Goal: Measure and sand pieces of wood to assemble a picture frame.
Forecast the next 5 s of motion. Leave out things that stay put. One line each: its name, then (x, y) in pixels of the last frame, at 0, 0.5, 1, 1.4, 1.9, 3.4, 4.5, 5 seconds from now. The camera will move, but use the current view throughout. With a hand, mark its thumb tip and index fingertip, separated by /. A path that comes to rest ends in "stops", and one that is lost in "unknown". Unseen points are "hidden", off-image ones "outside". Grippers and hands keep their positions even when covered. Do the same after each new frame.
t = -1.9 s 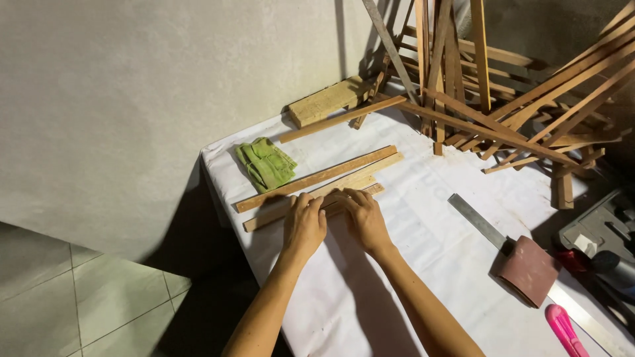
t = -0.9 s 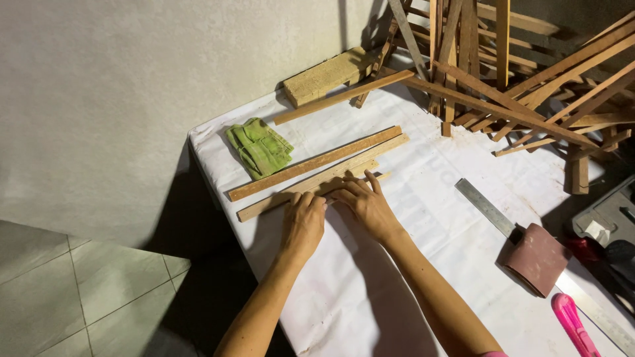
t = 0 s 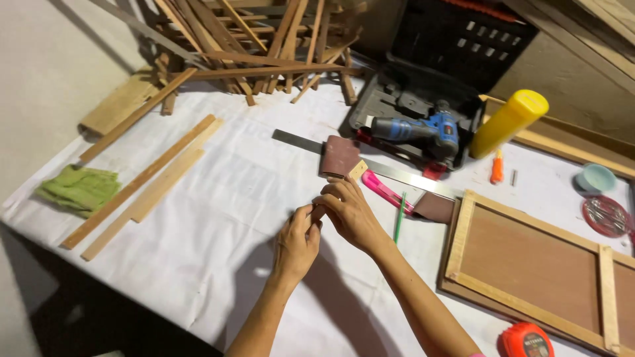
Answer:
short light wooden strip with end holes: (332, 196) (467, 266) (553, 312) (540, 300) stops
orange tape measure: (527, 344) (527, 344) (527, 344) (527, 344) (527, 344) (563, 313) (476, 281) (430, 240)
left hand: (318, 223)/(311, 206) (458, 295)/(452, 273) (564, 347)/(551, 323) (559, 330)/(546, 308) (553, 334)/(541, 306) outside/(619, 318) (509, 285)/(491, 256) (403, 222)/(397, 206)
right hand: (322, 209)/(316, 200) (470, 287)/(468, 271) (569, 344)/(567, 324) (558, 332)/(558, 308) (576, 332)/(572, 310) outside (500, 277)/(481, 262) (454, 230)/(443, 219)

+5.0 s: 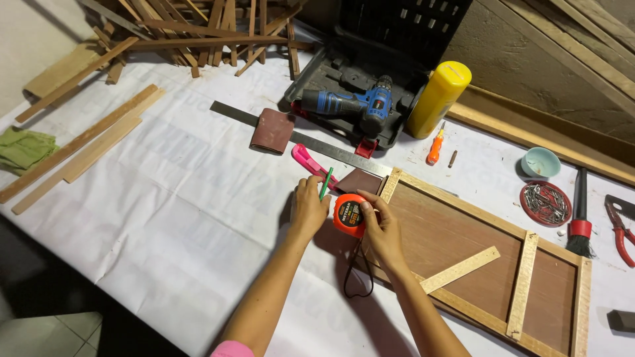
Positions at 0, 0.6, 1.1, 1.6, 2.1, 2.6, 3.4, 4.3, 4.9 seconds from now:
orange tape measure: (350, 214) (409, 235) (427, 272) (413, 290) (438, 282) (476, 261) (475, 224) (470, 211) (451, 203)
green pencil: (322, 192) (391, 222) (413, 251) (401, 270) (424, 261) (478, 250) (478, 212) (471, 199) (446, 194)
left hand: (328, 197)/(322, 180) (428, 242)/(416, 216) (450, 282)/(442, 250) (436, 304)/(420, 257) (462, 297)/(450, 259) (493, 256)/(509, 239) (491, 224)/(504, 203) (484, 215)/(495, 191) (463, 209)/(473, 184)
right hand: (363, 203)/(358, 193) (438, 236)/(434, 223) (458, 315)/(471, 286) (462, 326)/(465, 310) (476, 299)/(473, 280) (510, 261)/(501, 255) (543, 244)/(546, 238) (536, 235)/(537, 230) (536, 240)/(526, 226)

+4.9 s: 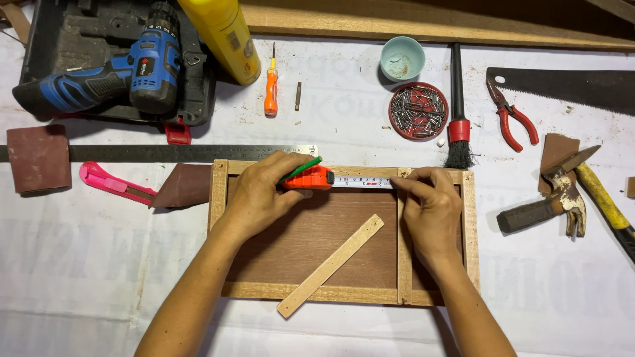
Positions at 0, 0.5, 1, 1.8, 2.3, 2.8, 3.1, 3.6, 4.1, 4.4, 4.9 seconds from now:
green pencil: (295, 172) (287, 178) (287, 171) (291, 164) (293, 161) (291, 158) (289, 156) (273, 111) (316, 135) (320, 134) (321, 133)
left hand: (310, 196)/(312, 159) (297, 195)/(306, 162) (301, 192)/(303, 158) (297, 193)/(299, 158) (297, 190)/(306, 156) (295, 188)/(303, 155) (296, 188)/(305, 150) (296, 96)/(313, 115) (338, 158)/(332, 151) stops
right hand: (409, 190)/(394, 178) (396, 194)/(393, 182) (372, 207)/(368, 174) (341, 211)/(344, 176) (341, 209)/(343, 174) stops

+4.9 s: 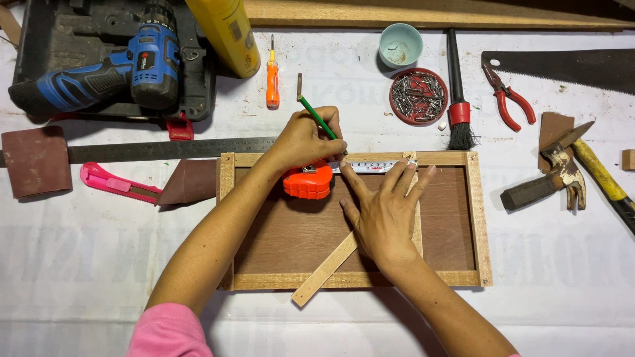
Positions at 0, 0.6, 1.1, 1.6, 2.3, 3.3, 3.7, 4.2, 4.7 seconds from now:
orange tape measure: (308, 181) (308, 181) (308, 181) (308, 181) (308, 181) (310, 188) (326, 236) (398, 351) (509, 354)
green pencil: (320, 123) (317, 117) (324, 119) (327, 128) (325, 129) (305, 188) (312, 238) (380, 341) (482, 342)
left hand: (344, 147)/(333, 142) (341, 135)/(329, 132) (345, 136)/(330, 134) (344, 149)/(333, 141) (335, 146)/(333, 143) (320, 203)/(314, 179) (333, 241)/(324, 223) (403, 353)/(393, 328) outside/(504, 330)
right hand: (344, 198)/(344, 159) (344, 198)/(343, 159) (343, 199)/(343, 159) (343, 199)/(343, 160) (342, 198)/(342, 161) (381, 182)/(375, 160) (381, 224)/(385, 205) (418, 333)/(417, 305) (507, 342)/(501, 308)

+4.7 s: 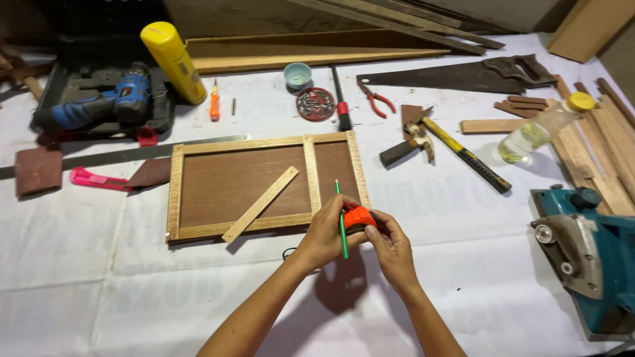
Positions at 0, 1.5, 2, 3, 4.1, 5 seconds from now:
short light wooden strip with end holes: (261, 204) (261, 204) (261, 204) (261, 204) (261, 204) (258, 184)
orange tape measure: (357, 221) (397, 130) stops
green pencil: (341, 219) (395, 127) (354, 151) (76, 170) (69, 195) (69, 195)
left hand: (368, 235)/(354, 208) (411, 137)/(398, 109) (360, 150)/(361, 131) (72, 178)/(56, 161) (175, 166)/(175, 147) (257, 178)/(254, 167)
right hand: (368, 228)/(368, 212) (413, 130)/(418, 113) (368, 151)/(366, 131) (86, 180)/(73, 166) (189, 183)/(178, 157) (260, 182)/(260, 163)

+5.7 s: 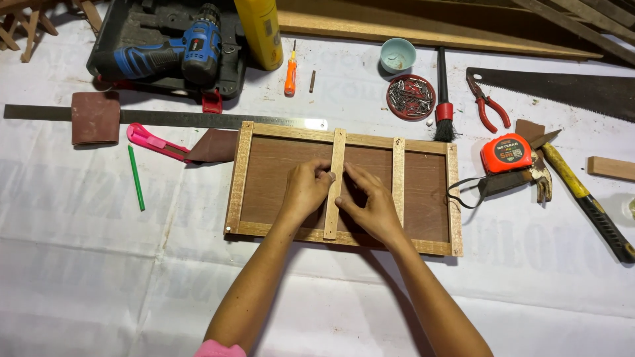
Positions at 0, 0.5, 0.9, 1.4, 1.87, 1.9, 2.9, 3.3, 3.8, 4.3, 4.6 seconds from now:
left hand: (333, 174)/(329, 165) (332, 175)/(330, 162) (333, 174)/(330, 163) (331, 176)/(328, 164) (330, 176)/(327, 163) (330, 176)/(327, 163) (336, 171)/(334, 157) (404, 145)/(403, 137) (421, 103)/(427, 96) (402, 105)/(402, 99) (414, 96)/(410, 98)
right hand: (337, 201)/(347, 165) (337, 203)/(343, 167) (338, 204)/(343, 168) (336, 207)/(342, 170) (337, 205)/(341, 168) (337, 205)/(341, 168) (355, 204)/(359, 170) (419, 166)/(423, 137) (447, 112)/(441, 96) (435, 114)/(425, 106) (426, 107)/(423, 99)

